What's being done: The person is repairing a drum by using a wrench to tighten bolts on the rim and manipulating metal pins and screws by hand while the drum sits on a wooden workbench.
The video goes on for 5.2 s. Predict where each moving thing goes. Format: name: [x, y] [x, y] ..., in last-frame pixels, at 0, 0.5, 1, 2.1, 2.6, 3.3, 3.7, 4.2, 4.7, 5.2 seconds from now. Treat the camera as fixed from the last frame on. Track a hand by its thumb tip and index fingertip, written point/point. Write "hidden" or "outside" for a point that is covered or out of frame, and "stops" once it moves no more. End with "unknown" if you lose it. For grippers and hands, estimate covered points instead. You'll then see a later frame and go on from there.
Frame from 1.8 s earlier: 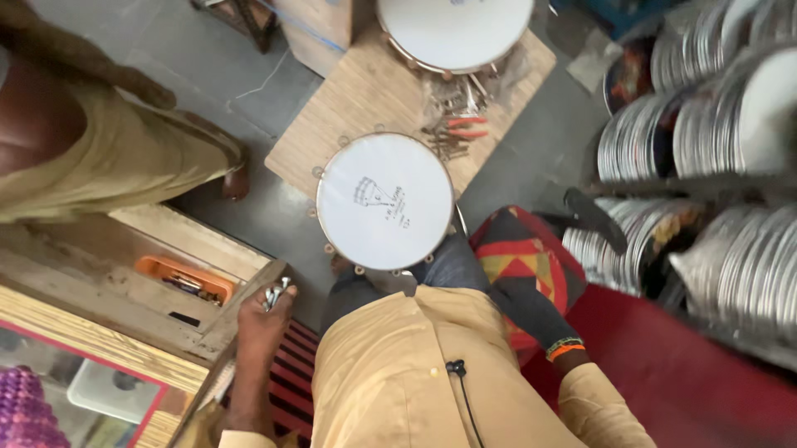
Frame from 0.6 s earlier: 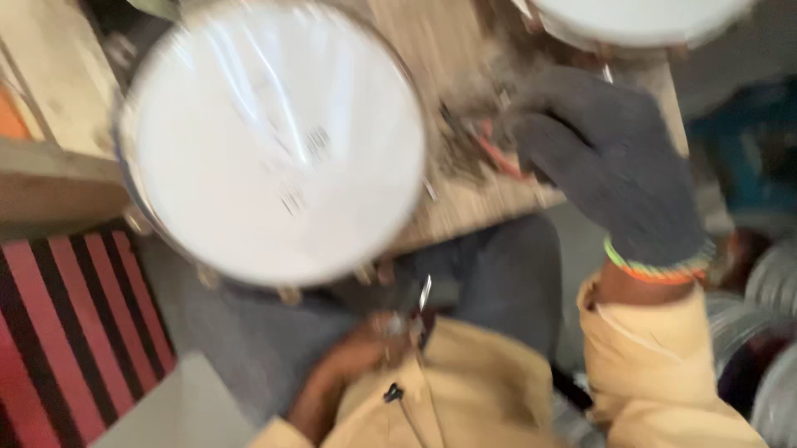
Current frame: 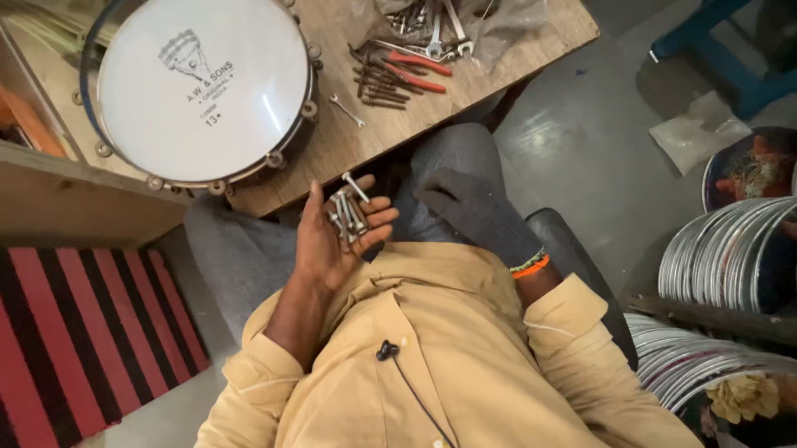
white-headed drum with metal rim: [202, 85] [202, 85] [202, 85] [202, 85] [202, 85] [202, 85] [122, 182] [137, 191] [165, 222] [173, 226]
handful of silver bolts: [346, 215] [370, 203] [371, 163] [355, 101] [377, 97] stops
silver hex bolt: [356, 188] [390, 183] [436, 132] [394, 96] [461, 75] [436, 122] [431, 146] [395, 159] [319, 185] [317, 190]
left hand: [312, 193]/[370, 192] [350, 173]/[403, 177] [404, 163]/[405, 165] [379, 113]/[362, 100] [392, 135]/[390, 122] [327, 222]/[325, 228] [324, 220]/[296, 215] [309, 208]/[293, 207] [303, 212]/[284, 212] [301, 209]/[282, 211]
right hand: [436, 219]/[424, 202] [408, 171]/[393, 144] [445, 126]/[437, 121] [392, 75]/[392, 82] [476, 77]/[472, 69] [451, 128]/[453, 115] [445, 139]/[441, 124] [414, 149]/[403, 134] [334, 177]/[322, 170] [327, 177]/[317, 179]

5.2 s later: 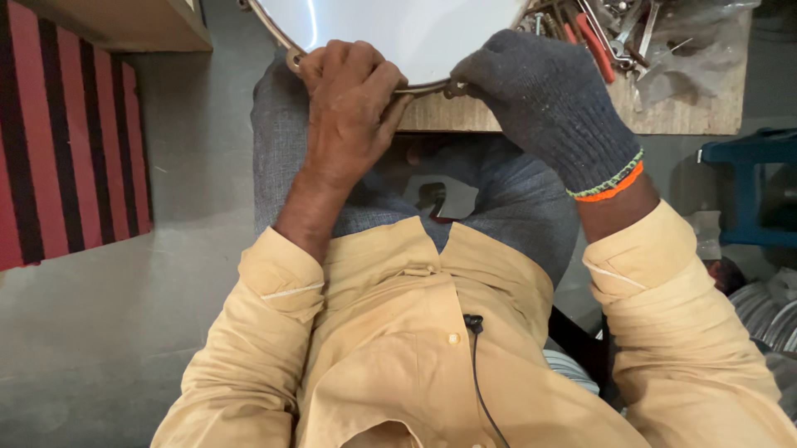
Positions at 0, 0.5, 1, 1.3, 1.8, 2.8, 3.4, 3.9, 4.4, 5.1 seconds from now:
white-headed drum with metal rim: [389, 19] [393, 19] [393, 23] [395, 24] [395, 27] [391, 27] [388, 20] [389, 23] [388, 19] outside
left hand: [411, 96]/[397, 85] [411, 96]/[398, 83] [408, 98]/[397, 84] [408, 98]/[397, 85] [404, 98]/[395, 84] [400, 97]/[391, 83] [397, 97]/[389, 82] [400, 99]/[390, 84] [400, 99]/[391, 85] [485, 62]/[443, 48]
right hand: [480, 79]/[471, 74] [466, 88]/[476, 75] [474, 82]/[475, 74] [477, 80]/[471, 78] [463, 90]/[474, 78] [459, 83]/[490, 62] [461, 83]/[468, 73] [450, 85]/[473, 71] [433, 88]/[465, 77] [537, 29]/[508, 51]

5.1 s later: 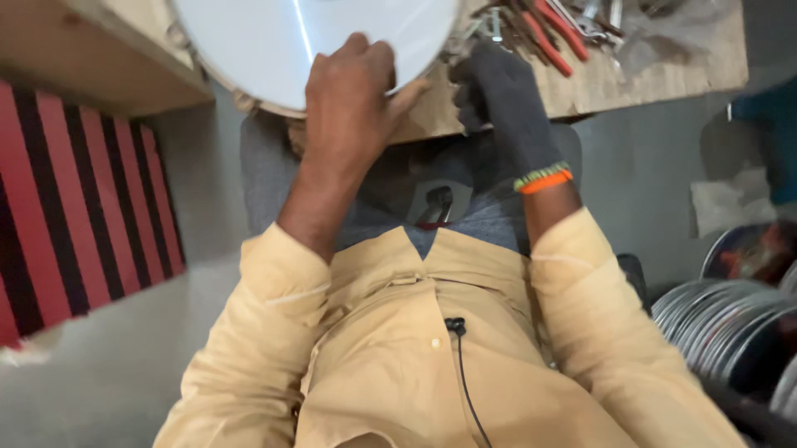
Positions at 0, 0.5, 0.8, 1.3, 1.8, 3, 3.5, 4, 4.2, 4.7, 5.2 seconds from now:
white-headed drum with metal rim: [314, 22] outside outside outside outside outside outside outside outside outside outside
long rusty hex bolt: hidden hidden hidden hidden hidden [557, 49] [557, 49] [541, 29] [556, 41] [532, 51] [446, 36]
left hand: [427, 84]/[385, 80] [410, 68]/[384, 61] [419, 70]/[382, 77] [413, 63]/[380, 70] [408, 73]/[377, 69] [398, 122]/[358, 128] [390, 126]/[376, 116] [381, 130]/[361, 97] [378, 126]/[357, 104] [367, 111]/[351, 94] [360, 112]/[345, 94]
right hand: [477, 46]/[458, 69] outside/[467, 41] [457, 9]/[471, 48] [450, 3]/[462, 32] [448, 14]/[449, 16] [430, 94]/[440, 61] [438, 96]/[444, 67] [529, 43]/[547, 26] [550, 52]/[564, 44] [541, 66]/[550, 44] [454, 56]/[453, 37]

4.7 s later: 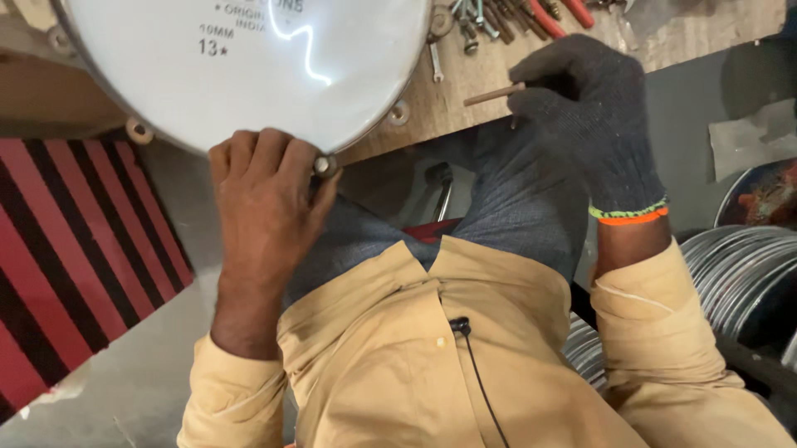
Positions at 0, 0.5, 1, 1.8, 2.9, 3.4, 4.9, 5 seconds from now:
white-headed drum with metal rim: [249, 31] [247, 72] [240, 108] [230, 121] [245, 138] [237, 134] [214, 93] [214, 93]
silver hex bolt: [323, 165] [323, 165] [323, 165] [323, 165] [304, 154] [288, 150] [270, 146] [274, 150]
long rusty hex bolt: [494, 93] [382, 119] [362, 132] [351, 138] hidden [329, 144] hidden [316, 148]
left hand: [336, 168]/[313, 159] [329, 170]/[308, 159] [328, 174]/[308, 155] [326, 175]/[305, 160] [301, 187]/[278, 159] [270, 155]/[264, 145] [257, 145]/[254, 148] [254, 142]/[252, 146]
right hand: [514, 95]/[521, 70] [410, 111]/[403, 95] [395, 115]/[396, 118] [385, 125]/[395, 119] [369, 142]/[400, 122] [356, 131]/[375, 120] [332, 120]/[363, 101] [338, 119]/[349, 104]

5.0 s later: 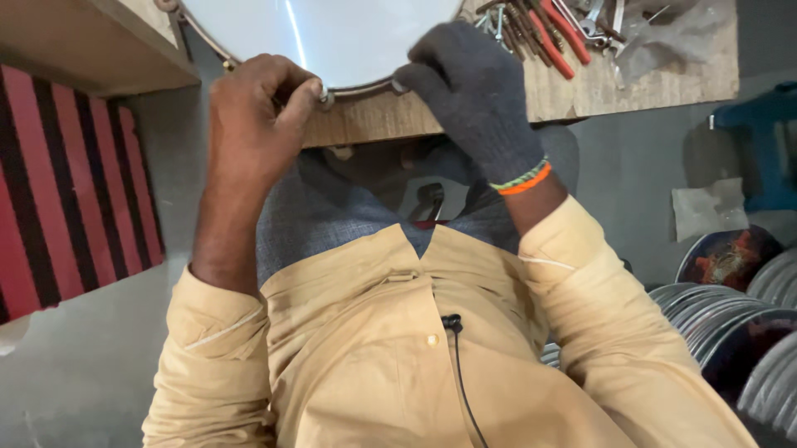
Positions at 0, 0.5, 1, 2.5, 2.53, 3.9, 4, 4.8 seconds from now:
white-headed drum with metal rim: [321, 19] [321, 19] [321, 19] outside outside outside outside outside
silver hex bolt: [324, 95] [324, 87] [314, 80] hidden hidden hidden hidden [428, 101]
long rusty hex bolt: [400, 85] [404, 78] [418, 61] [432, 79] stops
left hand: [315, 79]/[309, 83] [327, 95]/[322, 76] [318, 83]/[304, 72] [347, 77]/[319, 76] [345, 76]/[313, 80] [307, 53]/[272, 68] [298, 68]/[259, 71] [402, 102]/[408, 110]
right hand: [404, 70]/[419, 57] [408, 79]/[411, 61] [412, 68]/[419, 36] [450, 142]/[446, 135] [450, 143]/[446, 136] [435, 92]/[443, 37] [434, 92]/[441, 38] [468, 126]/[463, 97]

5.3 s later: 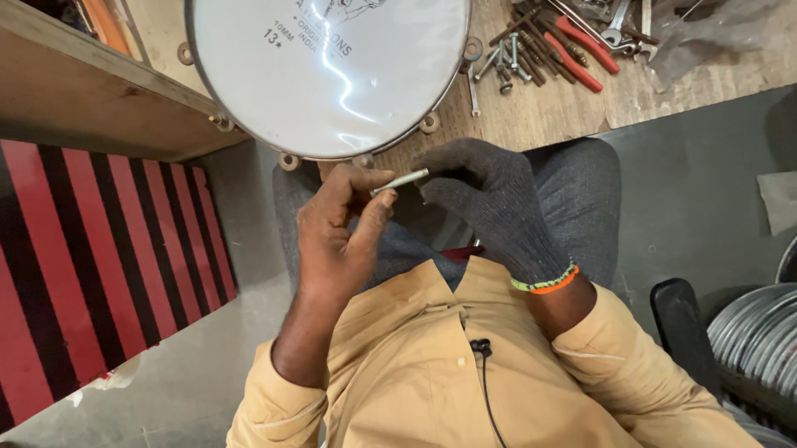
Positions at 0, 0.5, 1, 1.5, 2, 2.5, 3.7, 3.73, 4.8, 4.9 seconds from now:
white-headed drum with metal rim: [330, 37] [330, 37] [330, 37] [330, 37] [330, 37] [330, 37] [330, 37] [330, 37] [330, 37] [275, 158]
silver hex bolt: [402, 180] [498, 154] [453, 148] stops
dull round-headed bolt: [503, 81] [503, 81] [503, 81] [480, 114] [459, 144] stops
long rusty bolt: [557, 65] [557, 65] [557, 65] [557, 65] [557, 65] [494, 78] [338, 230] [327, 241] [182, 258] [149, 268]
left hand: [387, 194]/[383, 182] [355, 241]/[349, 220] [395, 284]/[392, 272] [392, 284]/[389, 274] [391, 285]/[388, 274] [388, 283]/[386, 276] [382, 277]/[381, 271] [385, 275]/[384, 270] [310, 224]/[288, 203] [325, 217]/[304, 189]
right hand: [431, 190]/[428, 165] [514, 148]/[503, 146] [490, 125]/[497, 108] [482, 130]/[496, 118] [512, 117]/[515, 102] [510, 100]/[513, 96] [482, 159]/[464, 133] [477, 163]/[461, 141] [395, 164]/[392, 155] [380, 166]/[375, 157]

